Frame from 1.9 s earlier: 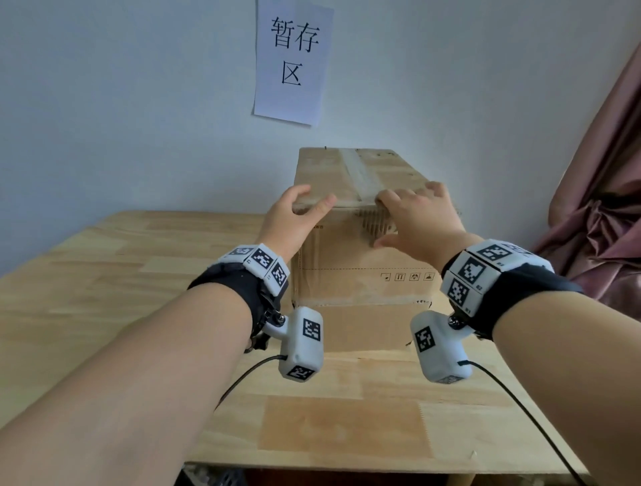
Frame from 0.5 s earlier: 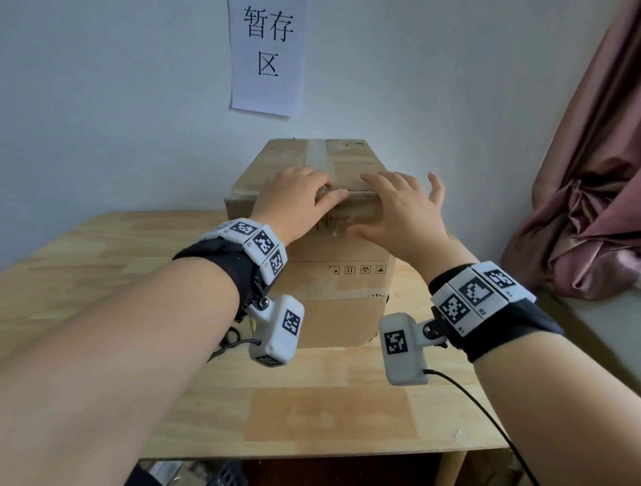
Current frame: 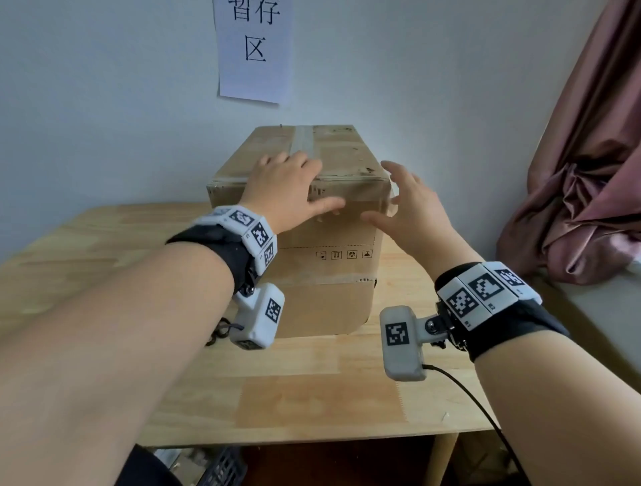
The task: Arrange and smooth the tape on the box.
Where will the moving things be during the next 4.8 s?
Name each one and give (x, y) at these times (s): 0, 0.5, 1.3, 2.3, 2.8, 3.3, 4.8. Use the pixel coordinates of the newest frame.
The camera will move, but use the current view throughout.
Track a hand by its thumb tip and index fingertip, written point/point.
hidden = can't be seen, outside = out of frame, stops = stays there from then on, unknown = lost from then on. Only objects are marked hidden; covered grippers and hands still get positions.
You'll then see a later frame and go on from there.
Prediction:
left hand: (342, 198)/(308, 180) (359, 197)/(349, 166) (380, 189)/(346, 174) (381, 190)/(349, 176) (389, 192)/(357, 168) (375, 189)/(349, 176) (368, 200)/(352, 183)
right hand: (362, 213)/(382, 163) (374, 212)/(396, 177) (420, 196)/(421, 203) (415, 209)/(419, 210) (389, 231)/(389, 229) (388, 202)/(385, 183) (370, 225)/(372, 175)

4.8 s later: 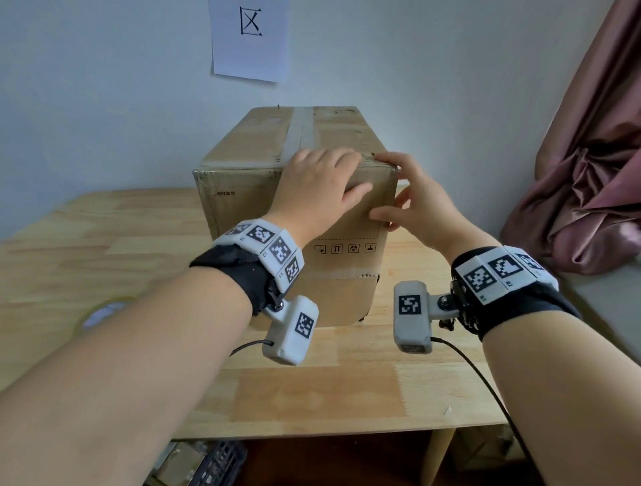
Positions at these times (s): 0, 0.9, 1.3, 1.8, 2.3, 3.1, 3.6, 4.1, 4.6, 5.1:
brown KANS cardboard box: (301, 215) (301, 215) (299, 218) (307, 157) (312, 219) (332, 211) (349, 219) (338, 198) (312, 177) (317, 182)
clear tape strip: (301, 168) (291, 160) (288, 165) (288, 165) hidden hidden hidden hidden hidden hidden
left hand: (370, 184)/(353, 166) (320, 157)/(319, 158) (229, 155)/(224, 177) (240, 198)/(237, 207) (323, 266)/(307, 261) (236, 176)/(219, 167) (242, 181)/(235, 194) (217, 208)/(214, 221) (242, 215)/(209, 227) (244, 223)/(229, 229)
right hand: (372, 211)/(374, 158) (372, 149)/(380, 157) (367, 154)/(361, 176) (354, 119)/(383, 102) (360, 211)/(353, 186) (367, 178)/(365, 181) (413, 181)/(490, 184) (403, 203)/(473, 187) (362, 214)/(416, 203) (303, 229)/(345, 217)

